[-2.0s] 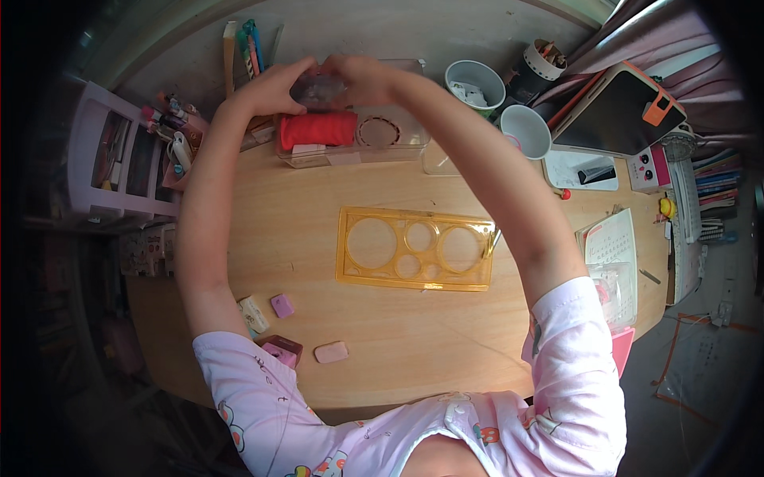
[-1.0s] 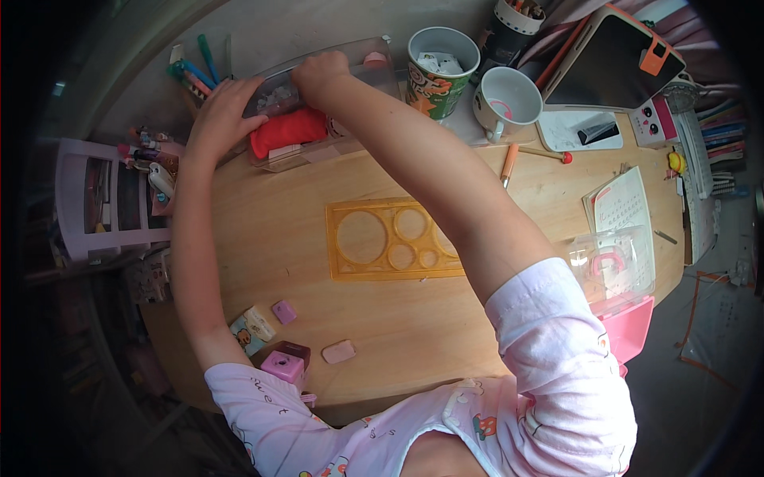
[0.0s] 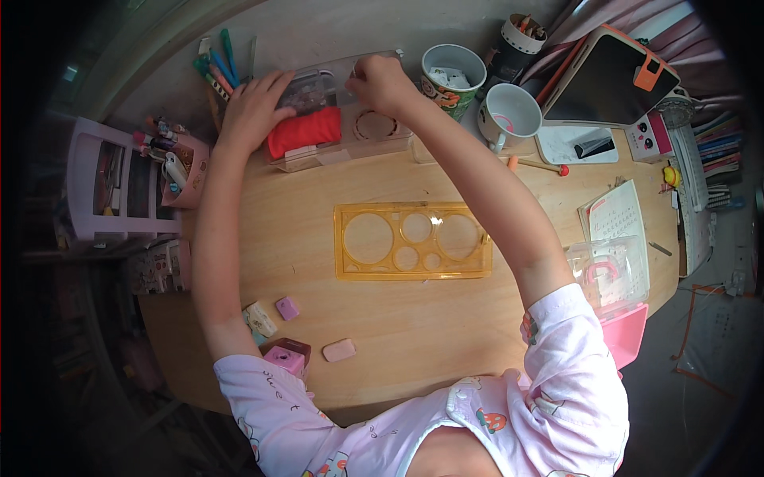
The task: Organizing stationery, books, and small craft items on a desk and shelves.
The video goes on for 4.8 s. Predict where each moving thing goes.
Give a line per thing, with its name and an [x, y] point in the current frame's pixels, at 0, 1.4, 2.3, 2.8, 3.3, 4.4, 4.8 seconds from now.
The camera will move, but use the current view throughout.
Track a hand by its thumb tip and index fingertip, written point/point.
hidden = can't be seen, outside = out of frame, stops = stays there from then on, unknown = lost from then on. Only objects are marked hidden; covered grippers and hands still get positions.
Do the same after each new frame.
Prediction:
yellow circle stencil: [412, 241] [419, 221] outside outside [74, 385] [62, 146] [59, 144]
left hand: [290, 107]/[290, 72] [377, 239]/[385, 176] outside outside [235, 448]/[214, 442] [207, 384]/[185, 363] [205, 383]/[185, 360]
right hand: [349, 88]/[355, 83] [654, 406]/[669, 387] [476, 475]/outside [326, 476]/outside [72, 391]/[61, 366] unknown

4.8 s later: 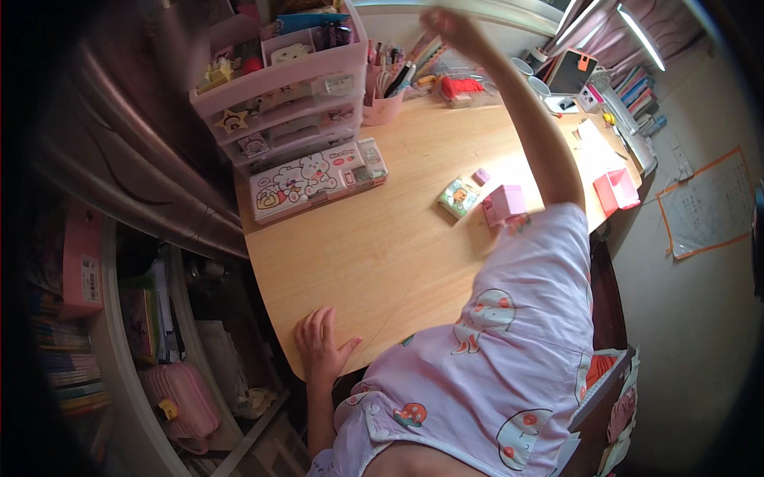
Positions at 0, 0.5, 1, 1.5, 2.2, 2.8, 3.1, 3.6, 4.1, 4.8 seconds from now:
small green cartoon packet: [458, 197] [458, 197] [428, 236] [424, 187] outside outside [332, 3] [330, 8] [328, 12] [329, 4]
left hand: [359, 340]/[333, 310] [358, 338]/[341, 314] [357, 339]/[341, 318] [353, 334]/[339, 314] [286, 25]/[313, 20] [283, 27]/[311, 17] [281, 29]/[308, 18] [277, 32]/[307, 17] [273, 39]/[299, 15] [273, 39]/[301, 14]
right hand: [423, 29]/[423, 23] [453, 203]/[450, 171] [431, 232]/[436, 211] [436, 202]/[430, 176] outside outside [361, 3]/[347, 6] [370, 4]/[351, 4] [331, 9]/[315, 3] [338, 9]/outside

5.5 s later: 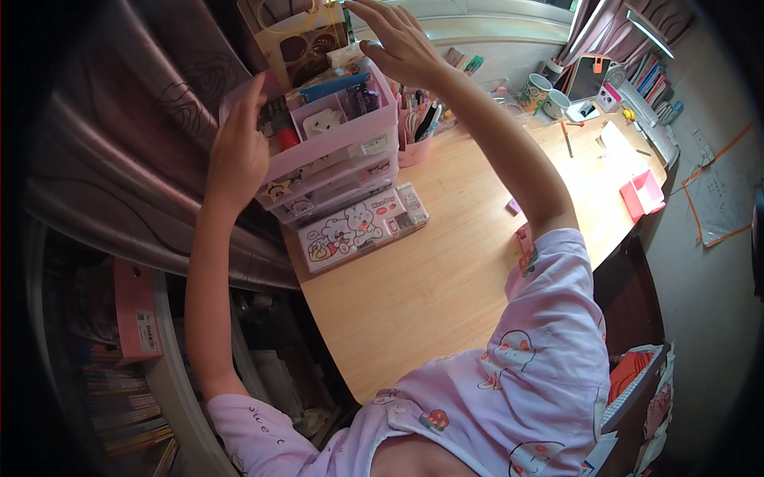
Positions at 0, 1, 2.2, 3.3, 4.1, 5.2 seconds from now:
pink crank pencil sharpener: [524, 240] [545, 240] [474, 257] stops
pale pink eraser: hidden hidden [481, 120] hidden hidden [422, 119]
small purple eraser: [513, 206] [513, 206] hidden [474, 101] [500, 103] [500, 103]
right hand: [355, 43]/[347, 5] [545, 236]/[559, 206] [488, 127]/[488, 114] [499, 179]/[495, 170] [495, 177]/[492, 174] [495, 173]/[493, 174]

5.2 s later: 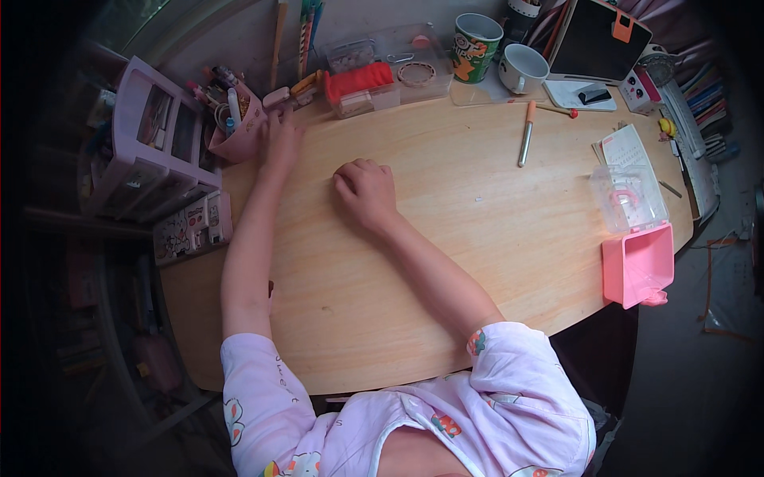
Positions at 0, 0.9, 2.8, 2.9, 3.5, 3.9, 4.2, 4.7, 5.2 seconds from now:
orange-capped marker: [526, 132] [526, 132] [653, 402] [656, 397] [703, 318] [724, 237] [716, 192] [710, 186] [717, 199]
green-printed study sheets: hidden hidden hidden hidden [684, 117] [684, 117] [684, 117] [684, 115] [702, 189]
left hand: [298, 125]/[292, 113] [288, 92]/[272, 92] [486, 292]/[469, 269] [481, 291]/[463, 267] [476, 313]/[453, 305] [527, 331]/[519, 334] [670, 277]/[662, 277] [682, 132]/[675, 131] [691, 181]/[685, 177]
right hand: [339, 180]/[342, 179] [343, 187]/[344, 184] [636, 420]/[641, 414] [641, 414]/[646, 408] [698, 337]/[699, 331] [719, 254]/[721, 249] [714, 205]/[716, 202] [707, 195]/[707, 194] [712, 207]/[711, 205]

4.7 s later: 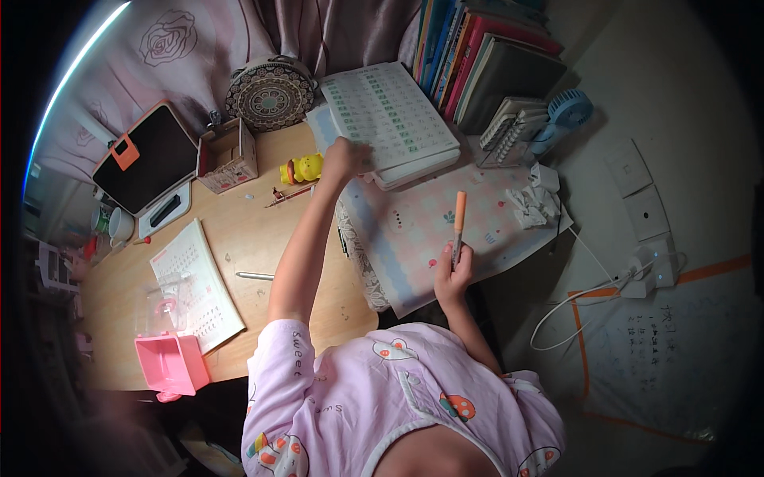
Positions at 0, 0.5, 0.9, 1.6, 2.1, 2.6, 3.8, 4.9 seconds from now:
orange-capped marker: [458, 224] [517, 238] [459, 242] [473, 236] [439, 160] [443, 88] [401, 37] [384, 35]
green-printed study sheets: [384, 114] [422, 239] [432, 241] stops
white marker carrying case: [415, 167] [415, 167] [391, 124] [393, 123] [414, 101] [412, 96] [412, 96] [399, 106]
left hand: [365, 151]/[354, 157] [359, 239]/[353, 235] [352, 149]/[366, 137] [387, 91]/[392, 86] [448, 58]/[449, 53] [420, 61]/[432, 60] [398, 45]/[395, 41] [241, 318]/[245, 310]
right hand: [446, 247]/[451, 243] [494, 260]/[495, 255] [458, 272]/[469, 254] [473, 265]/[480, 255] [449, 193]/[439, 185] [424, 102]/[432, 97] [399, 87]/[415, 75] [473, 107]/[479, 90]

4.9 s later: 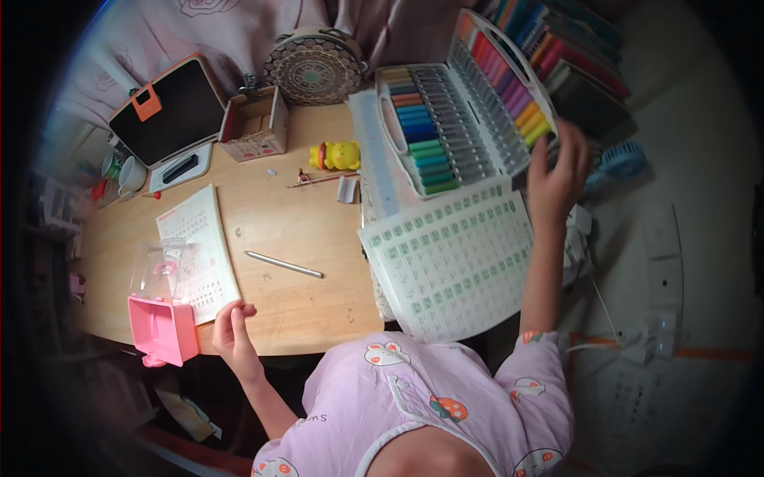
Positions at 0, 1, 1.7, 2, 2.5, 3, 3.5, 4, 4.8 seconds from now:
white marker carrying case: [463, 119] [439, 128] [442, 122] stops
red pencil: [322, 180] [322, 180] [322, 180] [322, 180] [320, 191] [215, 355] [261, 444] [259, 339] [227, 244]
small pink binder clip: [302, 176] [302, 176] [302, 176] [302, 176] [302, 176] [302, 176] [293, 180] [286, 246] [266, 186]
left hand: [245, 303]/[250, 295] [416, 172]/[419, 172] [439, 164]/[407, 164] [305, 175]/[301, 175] [305, 192]/[291, 187] [207, 324]/[198, 323] [235, 434]/[236, 423] [286, 246]/[292, 242] [267, 187]/[277, 186]
right hand: [539, 141]/[551, 125] [445, 247]/[461, 217] [444, 251]/[458, 218] [450, 251]/[464, 220] unknown

